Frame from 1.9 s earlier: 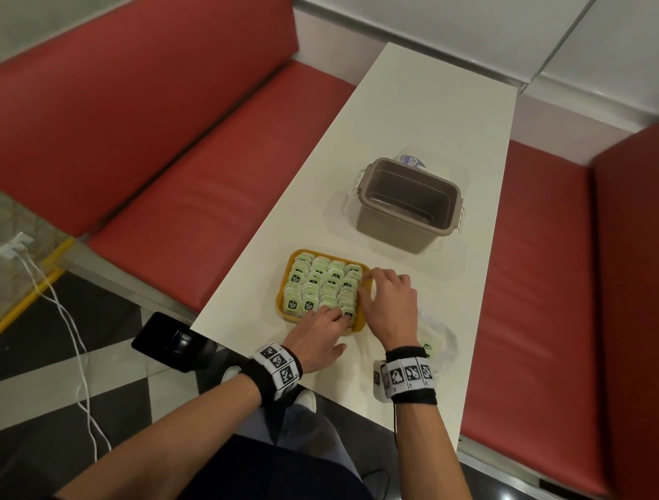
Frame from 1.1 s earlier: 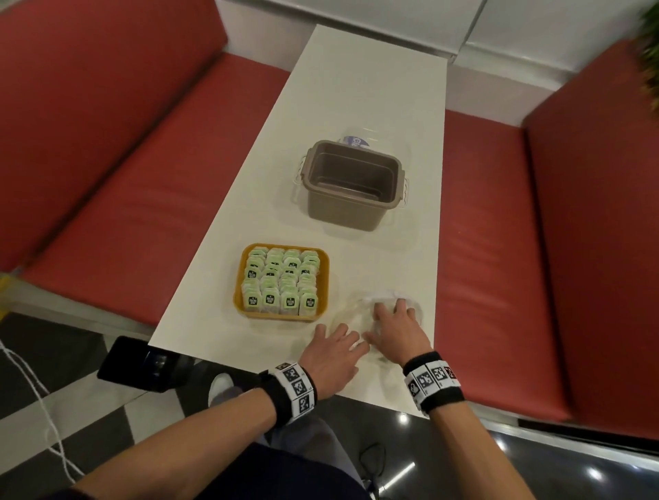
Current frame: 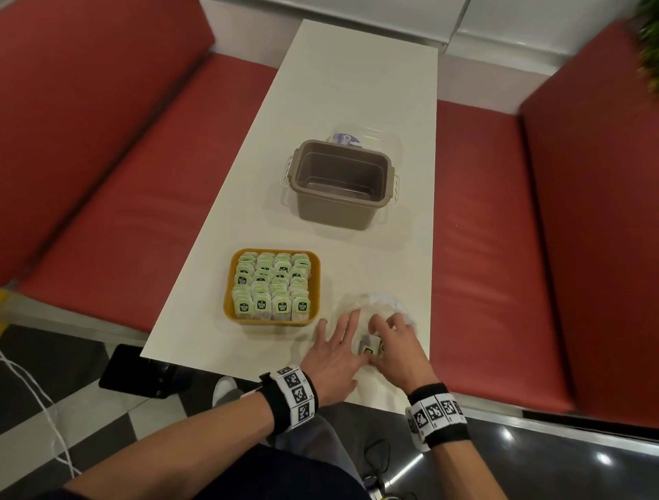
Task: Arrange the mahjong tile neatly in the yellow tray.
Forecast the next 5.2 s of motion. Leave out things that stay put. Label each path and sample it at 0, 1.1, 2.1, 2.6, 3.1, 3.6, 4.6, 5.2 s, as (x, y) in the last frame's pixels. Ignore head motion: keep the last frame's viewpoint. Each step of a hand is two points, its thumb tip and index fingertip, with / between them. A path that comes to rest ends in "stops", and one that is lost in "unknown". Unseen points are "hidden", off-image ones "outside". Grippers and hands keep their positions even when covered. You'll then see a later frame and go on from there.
clear plastic bag: (376, 320) (373, 342) (377, 344) (377, 344) (377, 327) (391, 327) (379, 292) (379, 292)
handful of green and white mahjong tiles: (372, 345) (406, 326) (420, 306) (356, 304) (361, 345) (355, 341) (340, 331) (221, 299)
green and white mahjong tile: hidden hidden hidden hidden hidden hidden (409, 305) (275, 286)
left hand: (356, 378)/(371, 351) (360, 347)/(356, 343) (360, 299)/(362, 294) (355, 270)/(379, 287) (367, 347)/(367, 358) (354, 356)/(361, 353) (355, 312)/(364, 318) (264, 297)/(262, 294)
right hand: (368, 355)/(371, 334) (398, 320)/(400, 318) (399, 303)/(404, 298) (348, 310)/(361, 281) (385, 346)/(377, 343) (381, 345)/(395, 314) (388, 312)/(402, 324) (275, 293)/(287, 276)

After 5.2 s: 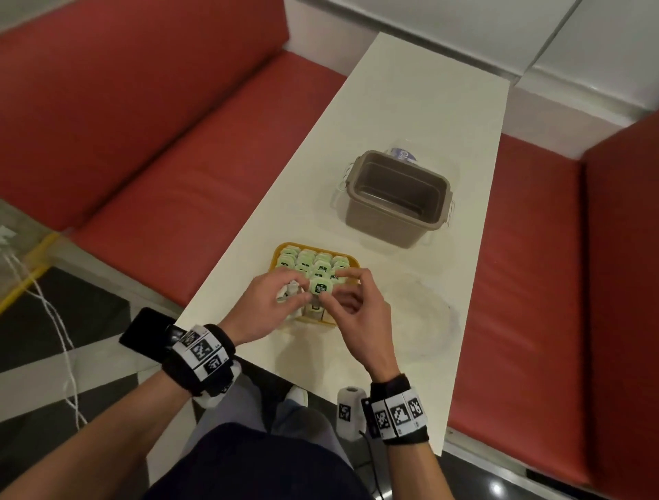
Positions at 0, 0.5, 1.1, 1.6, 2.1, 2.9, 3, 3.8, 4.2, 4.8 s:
handful of green and white mahjong tiles: (290, 293) (242, 297) (236, 295) (267, 269) (280, 285) (256, 294) (254, 296) (283, 303) (272, 290) (289, 287)
green and white mahjong tile: hidden hidden hidden (285, 281) (311, 272) (330, 287) (328, 289) hidden hidden hidden
left hand: (307, 296)/(306, 293) (262, 291)/(254, 298) (256, 285)/(255, 292) (275, 259)/(280, 262) (302, 278)/(303, 277) (272, 290)/(273, 291) (270, 292)/(271, 292) (299, 298)/(297, 289) (296, 287)/(292, 289) (315, 295)/(313, 283)
right hand: (321, 294)/(335, 280) (295, 302)/(304, 295) (307, 290)/(307, 294) (281, 284)/(292, 287) (311, 270)/(303, 261) (324, 306)/(331, 297) (321, 308)/(327, 298) (296, 284)/(300, 284) (308, 289)/(323, 292) (324, 284)/(330, 285)

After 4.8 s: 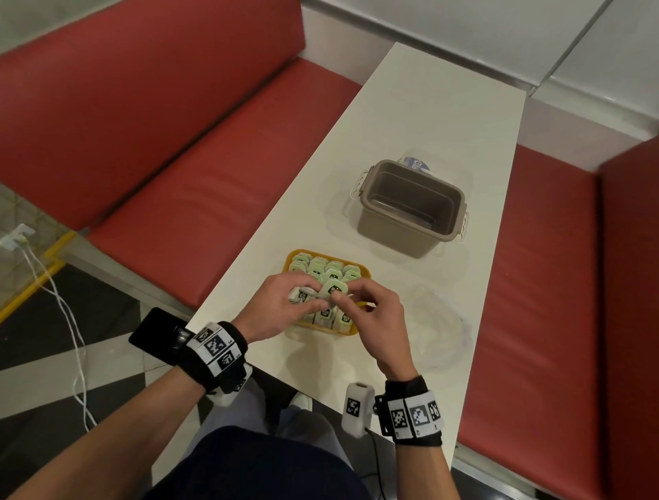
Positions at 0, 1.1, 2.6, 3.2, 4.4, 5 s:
handful of green and white mahjong tiles: (302, 295) (301, 318) (302, 298) (303, 301) (302, 317) (300, 320)
green and white mahjong tile: hidden hidden hidden (324, 286) (348, 320) (345, 329)
left hand: (328, 304)/(325, 292) (314, 324)/(312, 319) (310, 303)/(317, 286) (318, 290)/(317, 287) (319, 322)/(320, 318) (315, 324)/(317, 320)
right hand: (337, 293)/(343, 294) (340, 315)/(363, 316) (340, 283)/(342, 288) (340, 289)/(345, 288) (357, 321)/(359, 306) (339, 328)/(359, 318)

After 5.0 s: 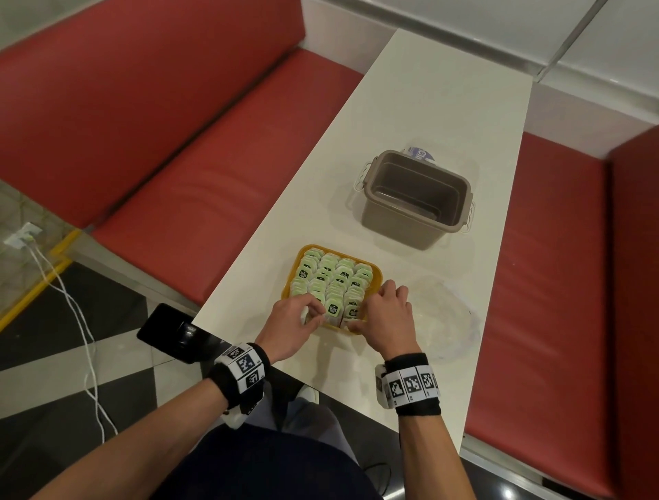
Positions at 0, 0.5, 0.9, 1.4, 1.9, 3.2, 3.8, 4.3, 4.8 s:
handful of green and white mahjong tiles: (306, 314) (304, 316) (305, 317) (307, 319) (306, 316) (298, 287) (261, 283) (268, 302) (270, 301)
green and white mahjong tile: hidden hidden hidden hidden hidden (332, 284) (317, 290) (299, 302) (299, 302)
left hand: (321, 318)/(323, 314) (320, 319)/(323, 315) (320, 320)/(323, 316) (321, 321)/(326, 317) (324, 316)/(328, 311) (323, 284)/(321, 285) (270, 281)/(275, 274) (288, 301)/(283, 296) (287, 302)/(285, 296)
right hand: (345, 322)/(365, 312) (353, 323)/(367, 306) (359, 310)/(367, 308) (352, 321)/(369, 315) (352, 317)/(373, 311) (339, 284)/(347, 282) (318, 286)/(317, 280) (302, 306)/(307, 295) (295, 307)/(303, 299)

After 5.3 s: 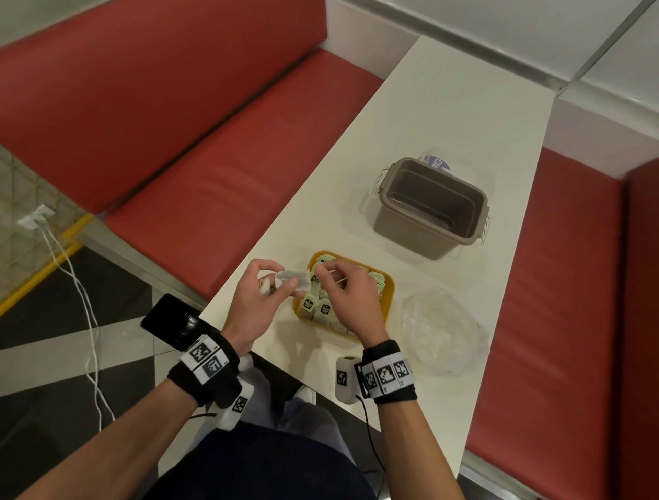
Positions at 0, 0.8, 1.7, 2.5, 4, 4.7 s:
handful of green and white mahjong tiles: (270, 283) (303, 277) (280, 299) (272, 293) hidden hidden
green and white mahjong tile: (293, 279) (334, 275) (326, 293) (329, 310) hidden hidden
green and white mahjong tile: hidden hidden hidden hidden (354, 291) (347, 314)
left hand: (295, 280)/(284, 270) (329, 277)/(329, 268) (293, 296)/(291, 298) (284, 285)/(287, 298) (345, 289)/(358, 273) (322, 332)/(324, 325)
right hand: (321, 266)/(318, 273) (331, 288)/(344, 279) (320, 299)/(337, 294) (340, 312)/(347, 299) (352, 299)/(360, 294) (351, 317)/(369, 303)

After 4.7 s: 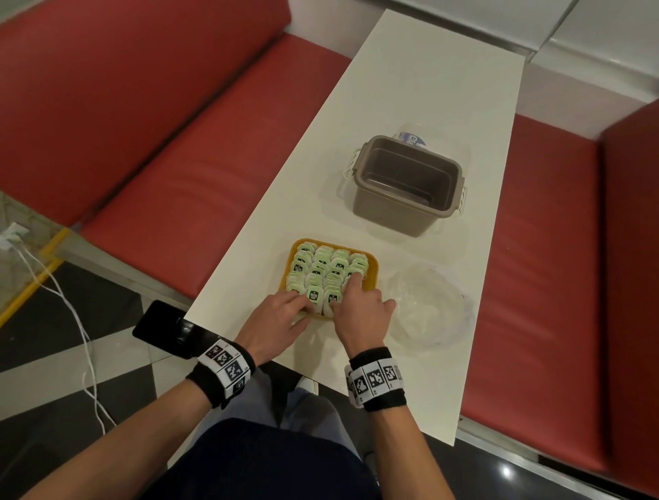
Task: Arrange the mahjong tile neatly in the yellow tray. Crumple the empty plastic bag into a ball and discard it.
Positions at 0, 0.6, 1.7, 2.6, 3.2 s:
clear plastic bag: (429, 305) (429, 305) (429, 305) (356, 292) (281, 251)
left hand: (308, 319)/(310, 312) (306, 313)/(313, 317) (310, 316)/(316, 302) (322, 294)/(320, 252) (234, 280)/(236, 232)
right hand: (337, 301)/(353, 285) (325, 304)/(331, 306) (452, 290)/(476, 292) (395, 305)/(386, 281) (351, 283)/(326, 264)

